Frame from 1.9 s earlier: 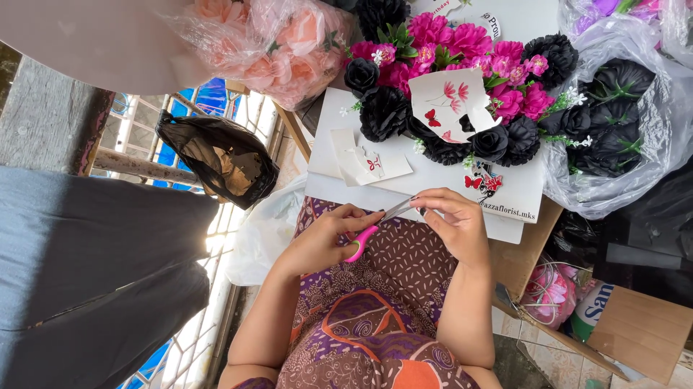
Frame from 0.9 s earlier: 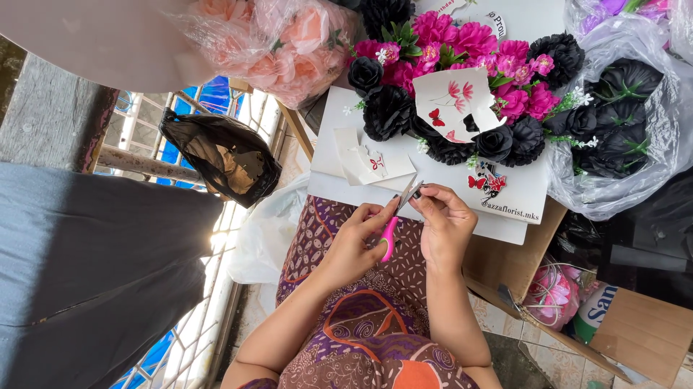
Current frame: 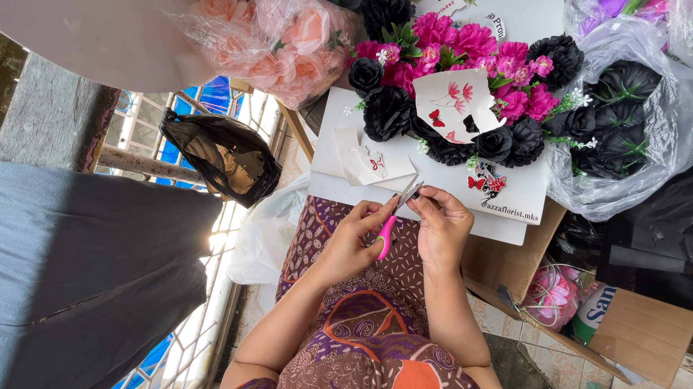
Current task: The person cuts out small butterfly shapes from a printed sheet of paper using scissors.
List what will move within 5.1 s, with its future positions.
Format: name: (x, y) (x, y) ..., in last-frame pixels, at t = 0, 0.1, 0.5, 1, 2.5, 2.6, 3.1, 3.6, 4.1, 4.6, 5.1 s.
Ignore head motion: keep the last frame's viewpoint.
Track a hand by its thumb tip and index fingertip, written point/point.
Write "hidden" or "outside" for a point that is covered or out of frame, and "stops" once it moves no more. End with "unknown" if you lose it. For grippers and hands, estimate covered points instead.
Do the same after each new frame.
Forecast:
left hand: (384, 242)/(399, 196) (384, 242)/(400, 196) (384, 242)/(399, 196) (374, 242)/(397, 203) (378, 239)/(396, 201) (377, 240)/(397, 201) (376, 240)/(397, 201) (373, 241)/(393, 205) (371, 244)/(395, 207) (369, 246)/(398, 210) (369, 253)/(396, 211)
right hand: (419, 197)/(424, 190) (419, 197)/(424, 190) (420, 196)/(424, 189) (424, 195)/(428, 186) (419, 196)/(422, 187) (419, 195)/(422, 187) (417, 196)/(421, 187) (414, 201)/(450, 182) (414, 206)/(454, 178) (414, 209)/(452, 178) (415, 207)/(449, 180)

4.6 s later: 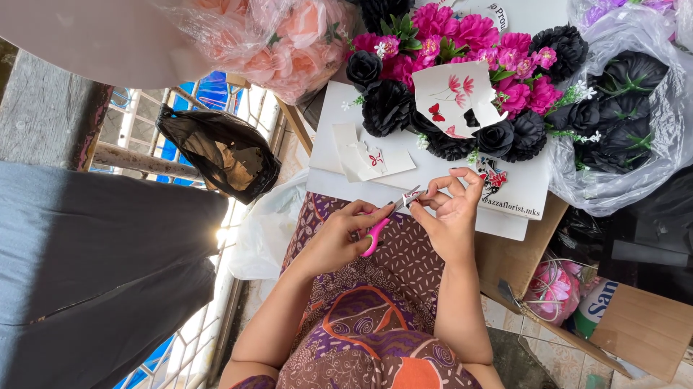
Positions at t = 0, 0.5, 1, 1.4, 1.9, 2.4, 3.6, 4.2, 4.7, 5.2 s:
pink-handled scissors: (381, 223) (380, 227) (373, 219) (373, 216) (376, 217) (376, 219) (381, 219) (385, 219) (384, 221) (375, 189)
small red butterfly cutout: (413, 197) (414, 196) (412, 189) (420, 189) (416, 190) (413, 189) (417, 190) (419, 191) (417, 191) (395, 209)
left hand: (367, 243)/(396, 206) (367, 250)/(393, 207) (360, 242)/(383, 209) (361, 240)/(383, 211) (365, 239)/(390, 209) (365, 237)/(388, 209) (367, 240)/(395, 209) (371, 241)/(398, 210) (370, 243)/(397, 208) (377, 212)/(378, 162)
right hand: (412, 205)/(451, 173) (413, 203)/(447, 175) (416, 198)/(418, 190) (421, 198)/(431, 192) (421, 200)/(422, 182) (416, 200)/(419, 183) (417, 204)/(449, 176) (417, 204)/(450, 176) (417, 205)/(448, 177) (399, 217)/(420, 182)

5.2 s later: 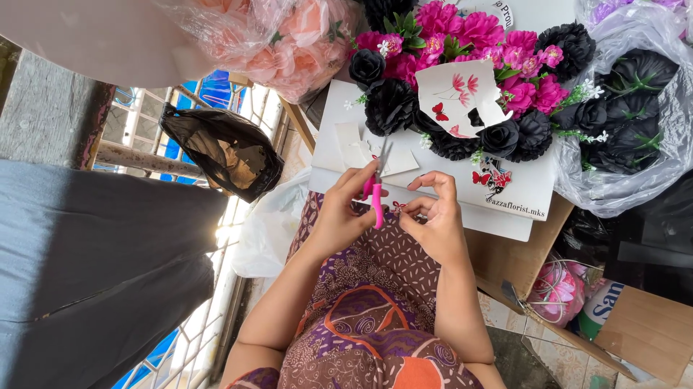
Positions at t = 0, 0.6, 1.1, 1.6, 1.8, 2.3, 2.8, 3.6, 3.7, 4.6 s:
pink-handled scissors: (377, 187) (386, 178) (351, 158) (337, 167) (338, 167) (364, 173) (390, 175) (419, 187) (414, 187) (327, 162)
small red butterfly cutout: (397, 207) (408, 200) (376, 171) (364, 174) (365, 176) (390, 186) (418, 194) (473, 189) (467, 183) (467, 183)
left hand: (379, 210)/(380, 160) (404, 200)/(395, 152) (374, 172)/(350, 129) (358, 179)/(337, 140) (359, 180)/(338, 143) (383, 189)/(367, 146) (406, 194)/(400, 152) (427, 207)/(431, 164) (424, 205)/(424, 165) (346, 172)/(323, 143)
right hand: (401, 215)/(423, 180) (414, 205)/(446, 174) (411, 202)/(440, 175) (412, 176)/(414, 171) (415, 176)/(414, 171) (423, 187)/(421, 180) (420, 198)/(420, 185) (471, 192)/(482, 189) (479, 191)/(487, 187) (395, 177)/(390, 168)

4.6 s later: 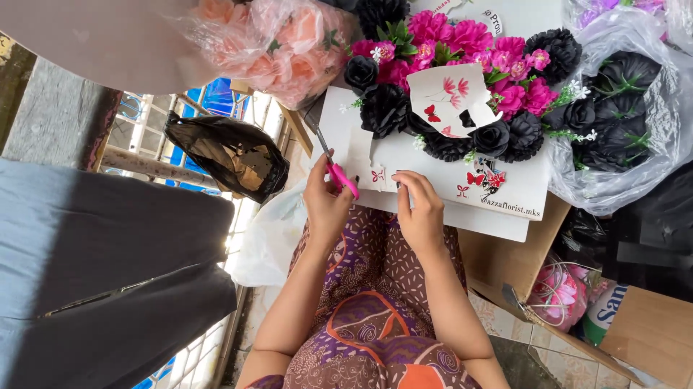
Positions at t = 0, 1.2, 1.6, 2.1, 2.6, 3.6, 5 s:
pink-handled scissors: (334, 170) (347, 172) (347, 172) (344, 171) (346, 172) (413, 222) (393, 228)
white paper piece with a red butterfly print: (379, 176) (394, 174) (391, 175) (391, 174) (383, 165) (453, 175) (433, 193)
blank white paper scrap: (358, 155) (372, 151) stops
left hand: (352, 179)/(330, 151) (363, 185)/(340, 155) (361, 187)/(342, 155) (360, 184)/(340, 153) (363, 183)/(342, 151) (403, 246)/(425, 198) (380, 247)/(408, 215)
right hand: (401, 185)/(396, 177) (413, 174)/(416, 174) (418, 174)/(414, 167) (414, 173)/(414, 165) (389, 163)/(387, 153) (454, 186)/(459, 176) (438, 203)/(440, 187)

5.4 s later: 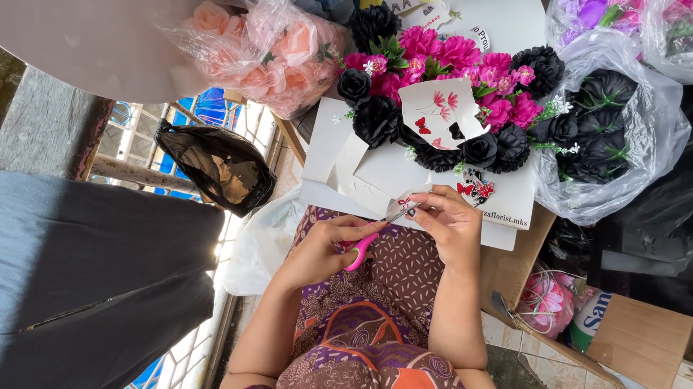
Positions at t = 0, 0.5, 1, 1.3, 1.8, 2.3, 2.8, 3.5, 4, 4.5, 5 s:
pink-handled scissors: (370, 237) (373, 233) (372, 229) (373, 229) (379, 226) (379, 224) (375, 229) (384, 226) stops
white paper piece with a red butterfly print: (407, 203) (404, 198) (404, 192) (404, 189) (403, 186) (404, 185) (407, 196) (414, 185) (409, 183) (413, 185) (415, 184)
left hand: (358, 258)/(385, 223) (364, 254)/(388, 219) (365, 251)/(386, 213) (365, 250)/(386, 212) (370, 247)/(390, 207) (371, 247)/(390, 206) (365, 250)/(388, 212) (379, 247)/(390, 201) (380, 244)/(391, 198) (380, 250)/(393, 203) (379, 247)/(394, 204)
right hand: (415, 212)/(415, 196) (411, 209)/(416, 192) (409, 204)/(417, 185) (407, 201)/(416, 183) (406, 200)/(417, 180) (405, 200)/(417, 181) (416, 202)/(421, 189) (412, 194)/(419, 176) (407, 194)/(416, 177) (412, 194)/(422, 178) (414, 192)/(424, 178)

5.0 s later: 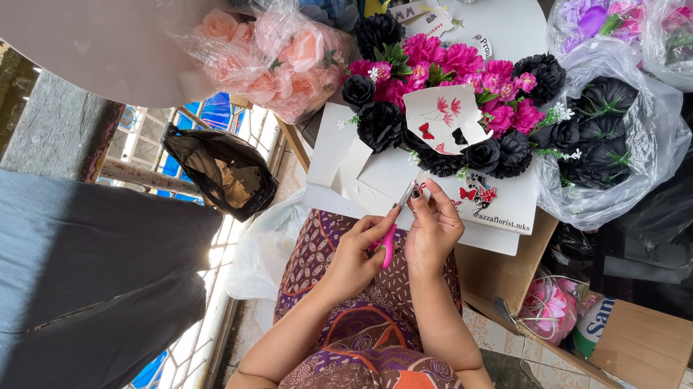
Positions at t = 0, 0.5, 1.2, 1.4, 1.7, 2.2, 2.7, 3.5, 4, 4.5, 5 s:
pink-handled scissors: (390, 230) (389, 229) (389, 229) (390, 229) (390, 228) (390, 228) (387, 231) (386, 236) (384, 237) (349, 221) (355, 194)
white paper piece with a red butterfly print: (419, 189) (416, 189) (416, 189) (417, 190) (415, 189) (413, 190) (411, 195) (415, 203) (415, 206) (410, 216) (383, 214)
left hand: (383, 251)/(399, 208) (384, 248)/(397, 206) (385, 247)/(396, 205) (385, 246)/(398, 205) (386, 245)/(397, 204) (386, 244)/(397, 204) (384, 247)/(397, 208) (378, 254)/(399, 217) (377, 255)/(399, 220) (363, 243)/(354, 190) (373, 212)/(359, 171)
right hand: (418, 197)/(429, 183) (412, 198)/(423, 182) (412, 198)/(423, 182) (412, 198)/(422, 182) (411, 198)/(421, 181) (409, 198)/(419, 182) (413, 203)/(427, 190) (417, 213)/(456, 182) (415, 215)/(452, 185) (409, 222)/(441, 190) (394, 223)/(417, 190)

